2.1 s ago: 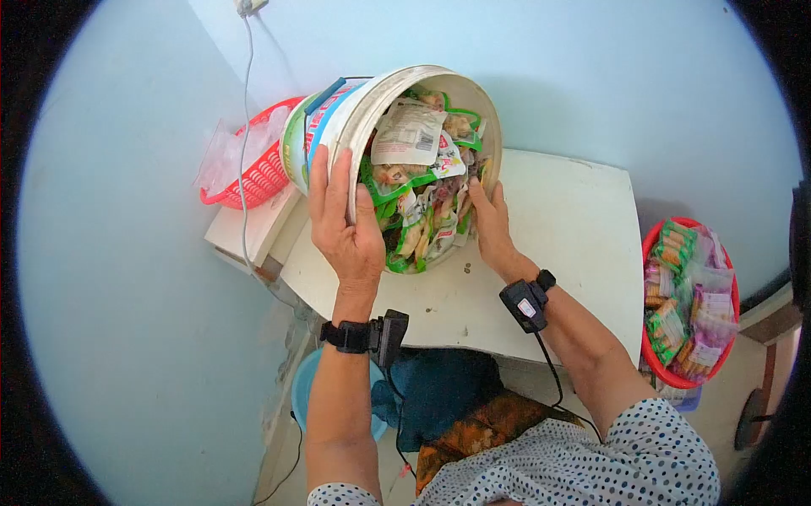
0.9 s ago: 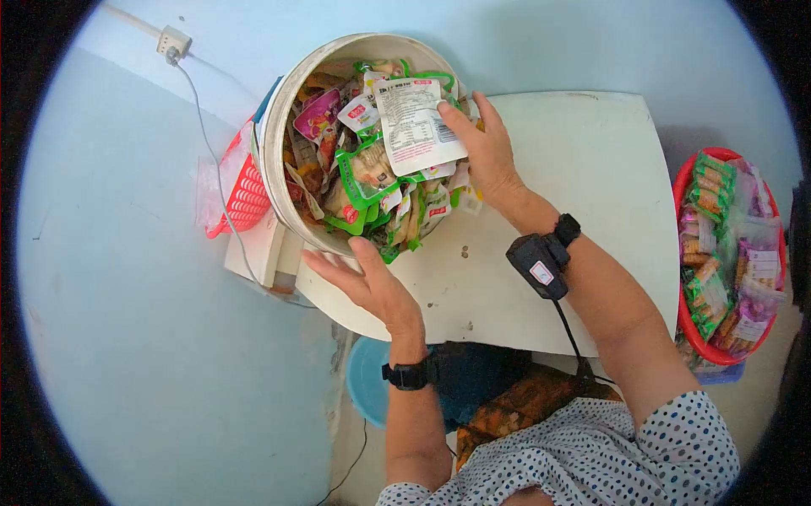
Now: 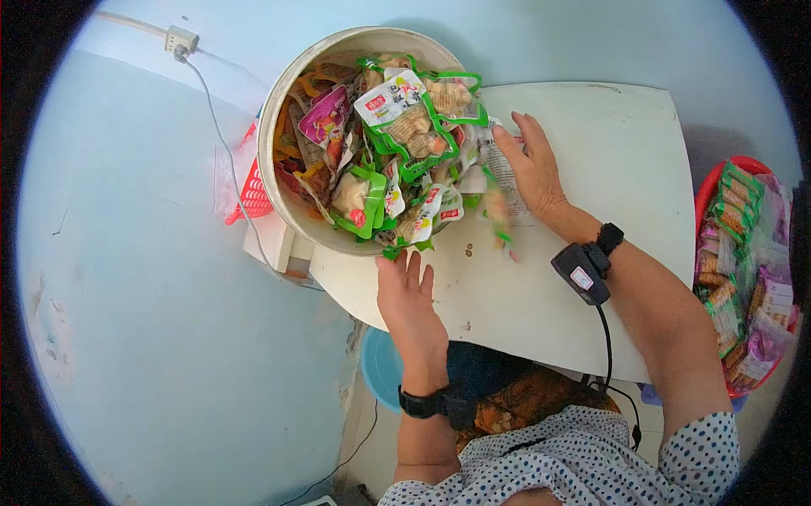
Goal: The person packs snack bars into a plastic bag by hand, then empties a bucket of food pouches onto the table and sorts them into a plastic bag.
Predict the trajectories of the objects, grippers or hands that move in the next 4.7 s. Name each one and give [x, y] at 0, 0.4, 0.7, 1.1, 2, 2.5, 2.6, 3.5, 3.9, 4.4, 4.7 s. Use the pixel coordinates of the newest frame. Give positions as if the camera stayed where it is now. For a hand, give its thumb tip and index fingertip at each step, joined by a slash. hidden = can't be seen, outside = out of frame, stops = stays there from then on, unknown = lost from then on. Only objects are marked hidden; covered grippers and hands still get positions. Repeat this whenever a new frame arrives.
pile of food pouches: [387, 154] [398, 159] [410, 154] [415, 158] [441, 161] [440, 161] [441, 162] [436, 160] [427, 159] [433, 162] [434, 159]
left hand: [379, 259]/[390, 246] [403, 244]/[342, 220] [385, 169]/[335, 149] [441, 194]/[396, 155] [432, 169]/[388, 135] [461, 189]/[420, 136] [467, 190]/[427, 134] [508, 232]/[498, 171] [509, 216]/[501, 159] [512, 242]/[498, 177] [515, 263]/[498, 191]
right hand: [494, 133]/[518, 115] [492, 139]/[510, 123] [495, 135]/[513, 118] [508, 122]/[524, 108] [520, 112]/[520, 102] [535, 110]/[525, 104] [540, 109]/[529, 106] [558, 115]/[552, 104] [564, 97]/[530, 105] [556, 93]/[528, 103] [552, 94]/[533, 103]

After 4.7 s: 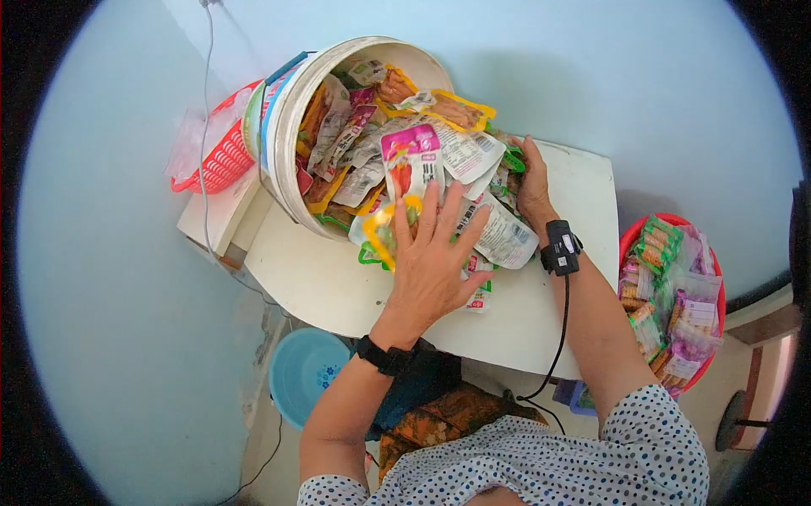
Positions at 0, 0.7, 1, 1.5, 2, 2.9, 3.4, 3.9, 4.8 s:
pile of food pouches: [424, 171] [435, 182] [441, 186] [446, 196] [447, 201] [449, 183] [448, 189] [433, 209] [433, 209]
left hand: [485, 275]/[486, 212] [476, 295]/[473, 232] [481, 315]/[481, 265] [483, 319]/[483, 264] [478, 312]/[471, 255] [492, 289]/[490, 232] [480, 307]/[483, 248] [381, 253]/[309, 232] [360, 220]/[316, 200]
right hand: [530, 136]/[505, 137] [524, 130]/[503, 136] [526, 137]/[507, 141] [552, 160]/[546, 158] [494, 240]/[523, 202] [517, 181]/[526, 159] [524, 187]/[534, 174] [464, 114]/[485, 90] [453, 94]/[451, 93]

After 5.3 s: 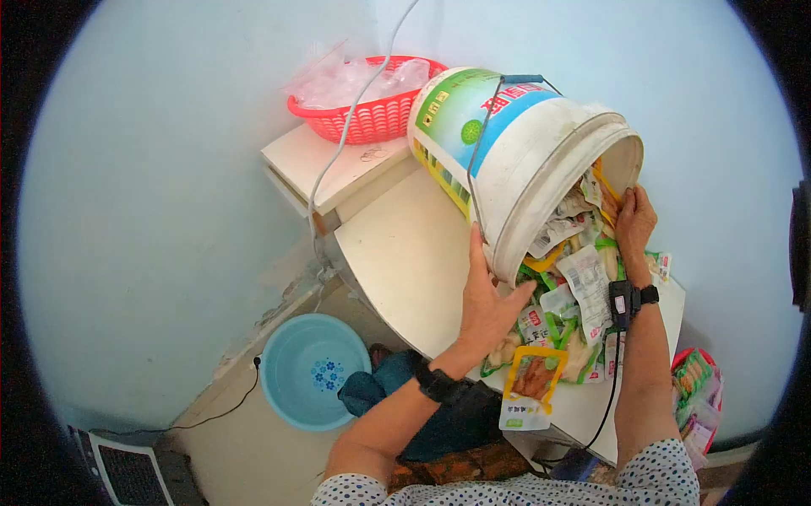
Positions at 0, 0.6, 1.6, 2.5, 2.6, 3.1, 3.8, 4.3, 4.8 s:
red basket of empty bags: [359, 101] [362, 97] [342, 108] stops
pile of food pouches: [570, 293] [570, 293] [570, 293] [570, 293] [570, 293] [570, 293] [579, 291] [587, 281] [584, 283]
left hand: [529, 280]/[479, 224] [312, 95]/[300, 119] [320, 129]/[289, 120] [471, 197]/[485, 185] [472, 198]/[484, 185] [483, 327]/[444, 272] [560, 385]/[557, 330] [577, 381]/[564, 328] [566, 382]/[557, 332]
right hand: [629, 190]/[629, 184] [630, 192]/[630, 185] [625, 191]/[624, 185] [625, 191]/[622, 190] [624, 190]/[621, 190] [636, 202]/[639, 194] [584, 345]/[622, 305] [609, 308]/[627, 276] [632, 310]/[645, 288]

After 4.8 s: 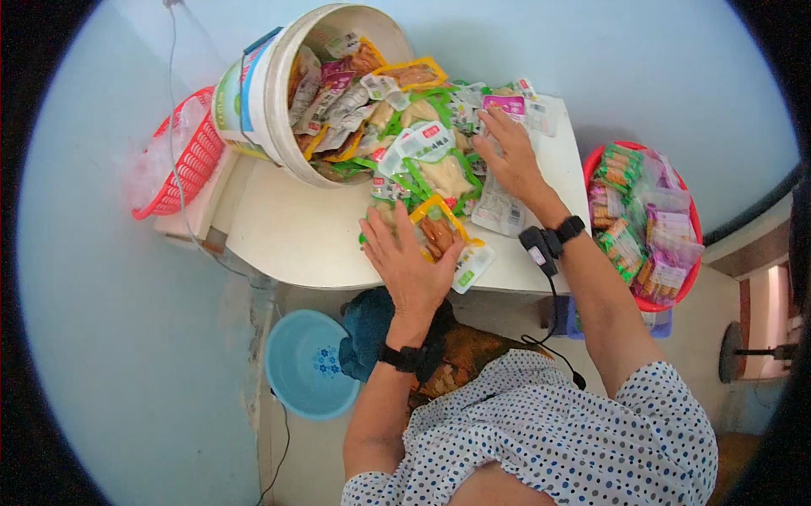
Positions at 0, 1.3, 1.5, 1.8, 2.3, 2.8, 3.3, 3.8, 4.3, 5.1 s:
clear zip bag: hidden [136, 169] [139, 168] [116, 175] [282, 288] [332, 324] [337, 332] [357, 355] [380, 366] [391, 370]
left hand: [454, 245]/[396, 205] [158, 184]/[136, 187] [158, 185]/[149, 193] [98, 197]/[103, 201] [253, 314]/[248, 309] [318, 344]/[310, 341] [309, 354]/[309, 352] [294, 356]/[328, 346] [329, 365]/[338, 363] [354, 366]/[357, 365]
right hand: [477, 142]/[484, 115] [464, 157]/[464, 129] [463, 158]/[463, 131] [467, 153]/[466, 127] [450, 179]/[431, 164] [371, 331]/[368, 324] [372, 311]/[367, 306] [383, 345]/[377, 348] [404, 346]/[395, 348] [392, 340]/[378, 323]

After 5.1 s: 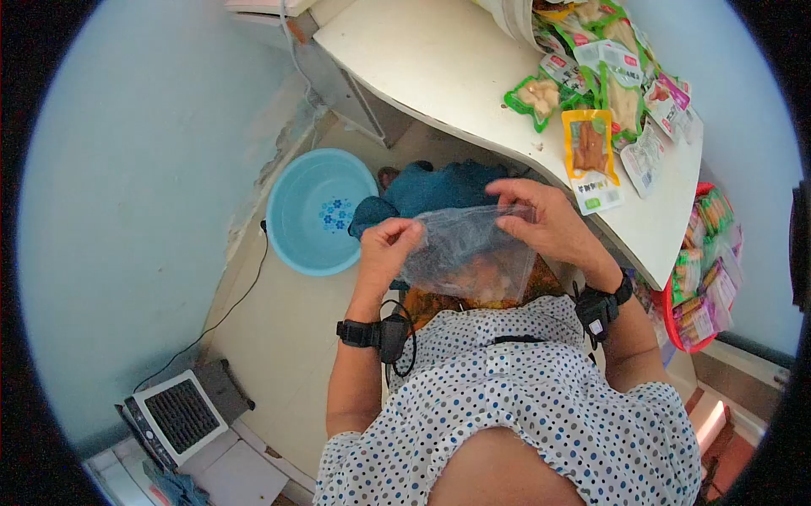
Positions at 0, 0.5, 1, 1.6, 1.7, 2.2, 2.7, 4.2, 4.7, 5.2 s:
clear zip bag: [469, 253] [458, 236] [472, 218] [461, 229] [464, 223] [453, 230] [457, 192] [449, 206] [450, 207] [439, 204]
green-edged food pouch: [622, 91] [622, 91] [622, 91] [622, 91] [622, 91] [622, 91] [622, 91] [635, 103] [595, 187] [506, 223]
left hand: [419, 230]/[418, 230] [381, 211]/[384, 221] [483, 250]/[465, 245] [494, 257]/[485, 241] [483, 246]/[477, 232] [504, 249]/[486, 248] [430, 211]/[428, 208] [462, 218]/[457, 211] [477, 216]/[473, 206] [480, 222]/[482, 205]
right hand: [503, 220]/[495, 194] [514, 231]/[514, 236] [501, 213]/[512, 227] [494, 232]/[513, 232] [498, 234]/[517, 234] [494, 229]/[505, 229] [490, 227]/[502, 227] [652, 88]/[658, 67] [637, 187]/[629, 160] [530, 232]/[515, 211]

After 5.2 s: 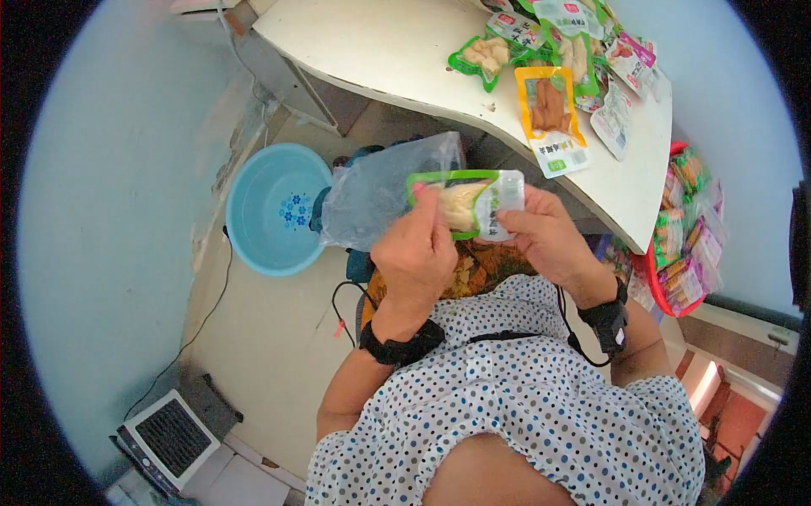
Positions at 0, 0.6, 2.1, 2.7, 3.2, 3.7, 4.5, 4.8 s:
clear zip bag: [387, 192] [413, 207] [442, 256] [443, 249] [444, 245] [428, 248] stops
green-edged food pouch: [469, 205] [425, 217] [423, 270] [417, 271] [413, 267] stops
green-edged food pouch: [578, 48] [578, 48] [577, 50] [617, 81] [556, 217] [512, 247] [500, 218] [538, 219]
left hand: [437, 208]/[437, 188] [482, 233]/[483, 213] [505, 252]/[510, 232] [502, 247]/[504, 225] [495, 238]/[496, 218] [488, 238]/[489, 229] stops
right hand: [497, 213]/[478, 190] [461, 234]/[443, 227] [578, 69]/[594, 67] [646, 115]/[654, 113] [583, 222]/[593, 218] [535, 268]/[529, 230] [500, 229]/[501, 241] [551, 237]/[547, 233]

